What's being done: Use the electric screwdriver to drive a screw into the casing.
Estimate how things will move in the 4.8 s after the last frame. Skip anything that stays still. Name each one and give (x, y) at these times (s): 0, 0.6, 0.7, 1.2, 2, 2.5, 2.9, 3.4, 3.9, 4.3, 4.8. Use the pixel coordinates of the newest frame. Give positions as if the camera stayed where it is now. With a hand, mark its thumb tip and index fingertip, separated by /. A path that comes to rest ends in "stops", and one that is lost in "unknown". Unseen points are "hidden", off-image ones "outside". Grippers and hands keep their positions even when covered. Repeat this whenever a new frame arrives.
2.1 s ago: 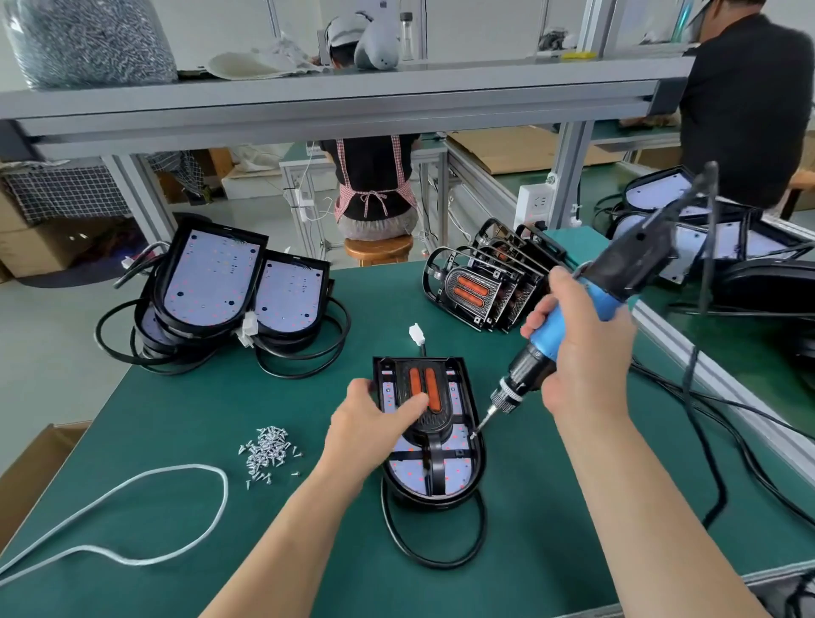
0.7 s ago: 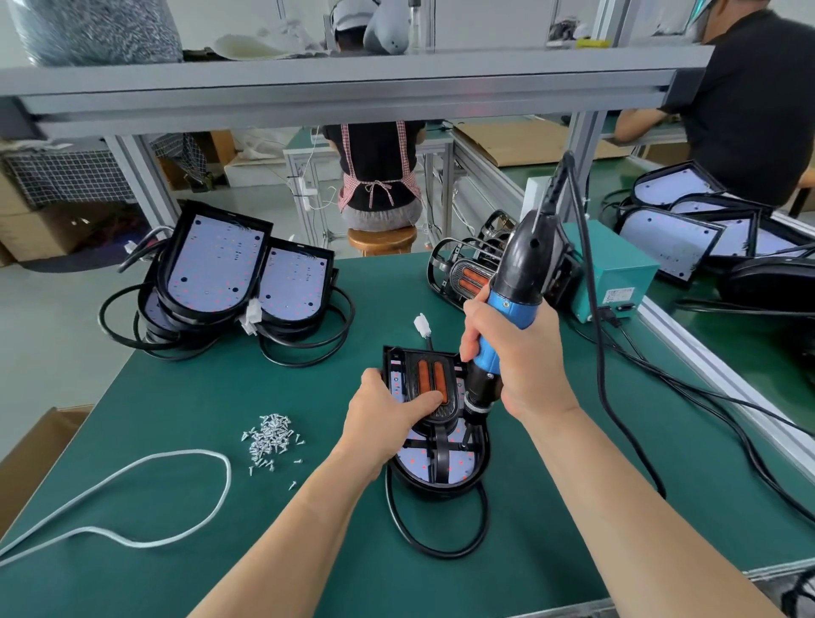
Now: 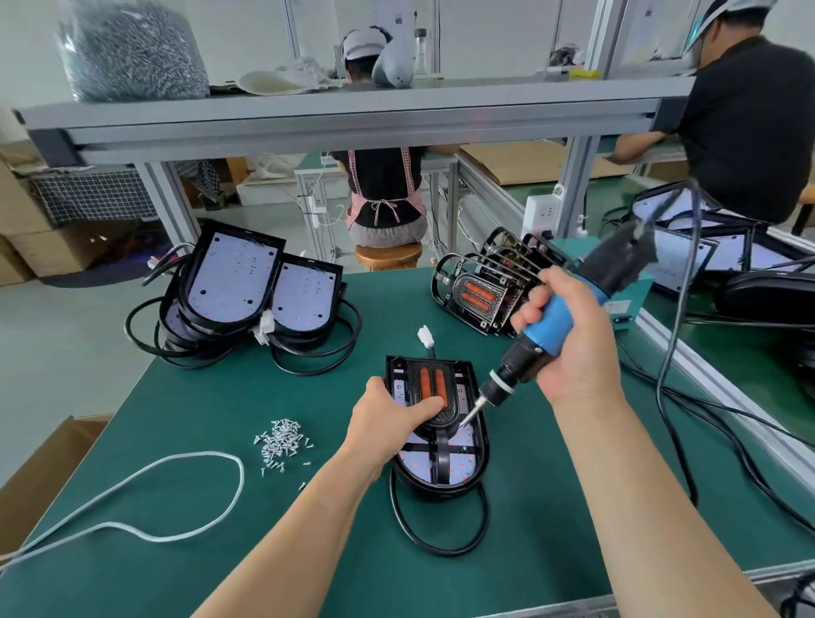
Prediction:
blue and black electric screwdriver: (563, 319) (567, 386) (563, 387) (563, 388) (533, 375) (547, 359) (465, 335) (446, 339) (435, 337) (465, 327) (523, 309)
left hand: (441, 396)/(404, 390) (348, 397)/(344, 414) (317, 430)/(311, 440) (306, 473)/(307, 476) (378, 436)/(389, 432) (395, 396)/(372, 396) (401, 409)/(388, 398) (399, 410)/(387, 397) (399, 410)/(387, 397) (382, 417)/(384, 395) (425, 452)/(432, 428)
right hand: (536, 271)/(545, 280) (587, 341)/(559, 355) (581, 340)/(558, 355) (580, 341)/(557, 357) (546, 324)/(540, 347) (536, 315)/(537, 333) (424, 306)/(439, 324) (400, 321)/(416, 333) (389, 316)/(405, 329) (421, 298)/(435, 318) (496, 259)/(505, 282)

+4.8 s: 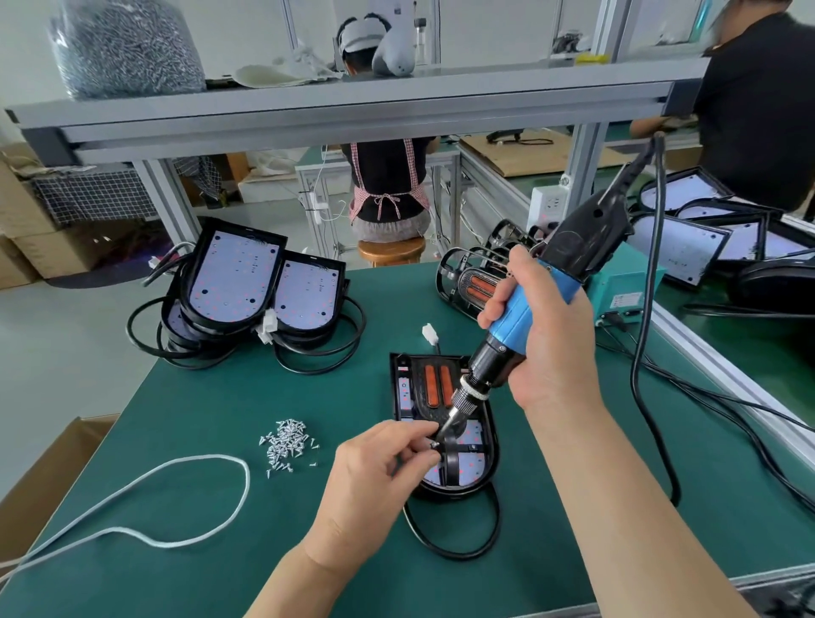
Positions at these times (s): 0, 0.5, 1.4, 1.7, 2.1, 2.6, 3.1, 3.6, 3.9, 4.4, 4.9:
blue and black electric screwdriver: (535, 306) (541, 306) (524, 309) (503, 302) (482, 311) (456, 308) (435, 323) (357, 321) (347, 331) (356, 334) (489, 292)
left hand: (434, 453)/(441, 428) (434, 445)/(424, 458) (435, 445)/(410, 438) (449, 454)/(390, 413) (423, 442)/(390, 398) (423, 453)/(403, 400) (422, 450)/(399, 400) (416, 450)/(408, 434) (409, 454)/(400, 433) (417, 444)/(410, 437) (397, 421)/(362, 406)
right hand: (505, 254)/(515, 278) (522, 249)/(532, 271) (502, 262)/(516, 286) (475, 264)/(490, 280) (452, 275)/(471, 291) (420, 284)/(433, 299) (389, 313)/(398, 313) (316, 291)/(340, 292) (305, 310)/(328, 311) (316, 306)/(338, 308) (470, 234)/(485, 257)

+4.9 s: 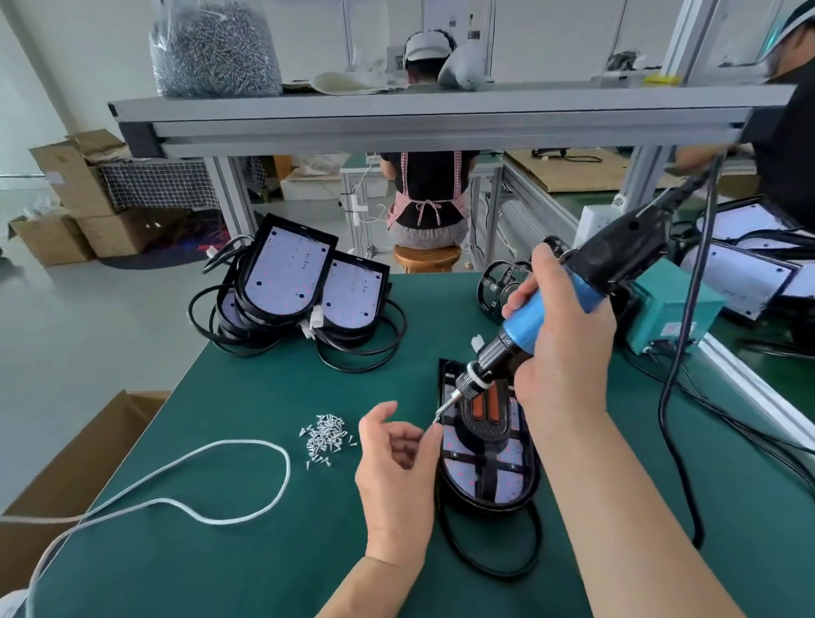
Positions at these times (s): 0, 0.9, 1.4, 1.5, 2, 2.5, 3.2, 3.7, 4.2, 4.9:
blue and black electric screwdriver: (550, 308) (547, 329) (544, 328) (544, 327) (530, 327) (528, 329) (622, 283) (597, 277) (579, 279) (556, 282)
left hand: (438, 428)/(406, 409) (442, 436)/(447, 439) (443, 436)/(445, 444) (443, 435)/(444, 445) (443, 437)/(447, 448) (441, 440)/(441, 456) (470, 423)/(428, 386) (475, 412)/(452, 364) stops
right hand: (536, 250)/(549, 274) (526, 277)/(539, 299) (523, 276)/(534, 302) (525, 276)/(535, 299) (499, 279)/(512, 296) (497, 286)/(510, 297) (606, 233)/(617, 256) (573, 239)/(586, 257) (551, 249)/(563, 263) (522, 277)/(532, 296)

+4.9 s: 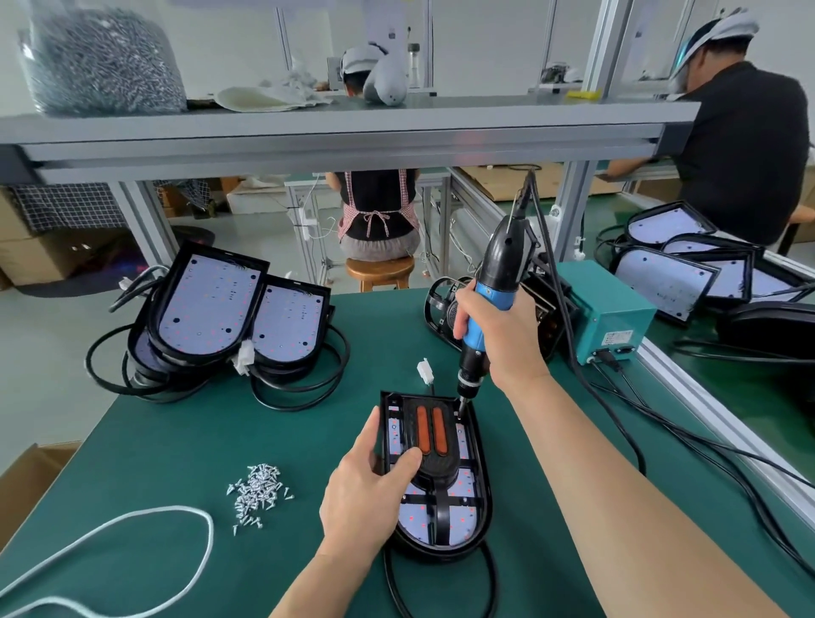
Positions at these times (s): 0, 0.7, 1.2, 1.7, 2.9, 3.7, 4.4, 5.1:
blue and black electric screwdriver: (490, 303) (377, 347) (332, 365) (343, 361) (476, 329) (469, 324) (463, 317) (458, 293)
assembled black casing with orange strips and cable: (434, 469) (449, 459) (449, 456) (449, 453) (436, 472) (436, 472) (436, 472) (445, 470)
left hand: (417, 448)/(389, 396) (398, 452)/(398, 455) unknown
right hand: (457, 299)/(468, 319) (346, 317)/(366, 315) (300, 339)/(320, 340) (314, 328)/(332, 332) (454, 282)/(468, 292) (442, 282)/(459, 294) (433, 278)/(448, 292) (432, 258)/(451, 268)

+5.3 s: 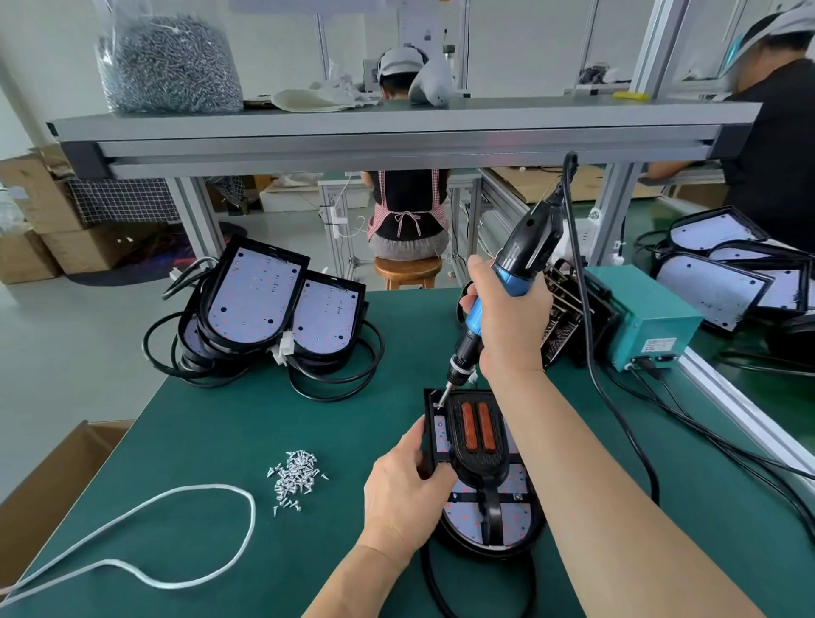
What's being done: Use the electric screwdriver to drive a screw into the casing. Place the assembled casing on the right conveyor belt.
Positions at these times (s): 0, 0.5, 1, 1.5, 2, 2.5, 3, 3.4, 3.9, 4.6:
blue and black electric screwdriver: (500, 293) (477, 293) (470, 295) (485, 301) (585, 275) (594, 405) (586, 415) (597, 420) stops
assembled black casing with orange strips and cable: (483, 468) (485, 471) (482, 468) (480, 466) (480, 466) (482, 465) (480, 470) (471, 460) (460, 450) (490, 410)
left hand: (449, 462)/(460, 419) (449, 465)/(459, 431) (440, 464)/(445, 453) (438, 460)/(441, 447) (446, 460)/(456, 418) (445, 460)/(458, 429) (446, 461)/(460, 428) (434, 456)/(441, 424) (425, 455)/(425, 415) (394, 415)/(424, 422)
right hand: (473, 259)/(491, 268) (446, 270)/(460, 276) (440, 286)/(452, 295) (454, 294)/(468, 301) (554, 228)/(566, 253) (565, 363)/(573, 384) (561, 415)/(593, 397) (554, 429)/(551, 401) (468, 420)/(451, 430) (492, 419)/(496, 377)

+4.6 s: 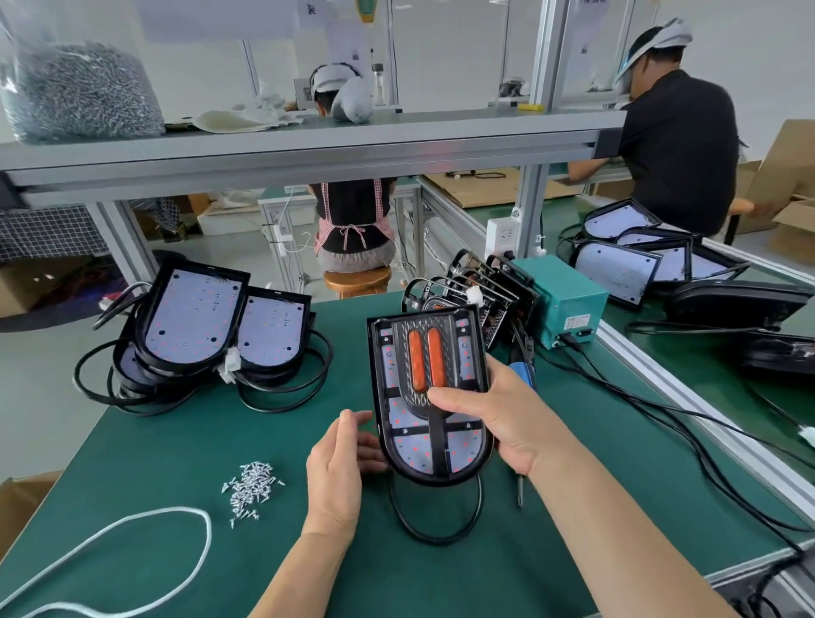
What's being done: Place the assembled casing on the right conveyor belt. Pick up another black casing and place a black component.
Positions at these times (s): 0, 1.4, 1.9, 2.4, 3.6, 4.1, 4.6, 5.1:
assembled black casing with orange strips and cable: (430, 392) outside outside outside outside hidden hidden hidden
black frame component with orange strips: (433, 302) (433, 302) (433, 302) (433, 302) (446, 317) (438, 349) (415, 385) (410, 384)
left hand: (345, 411)/(375, 415) (364, 452)/(378, 442) (380, 430)/(398, 435) (379, 423)/(396, 433) (385, 426)/(402, 437) (382, 424)/(396, 437) (348, 401)/(358, 402) (186, 277)/(144, 257)
right hand: (432, 399)/(433, 362) outside outside outside (478, 330)/(459, 313) (462, 325)/(463, 315) (450, 380)/(460, 365) (442, 380)/(453, 363)

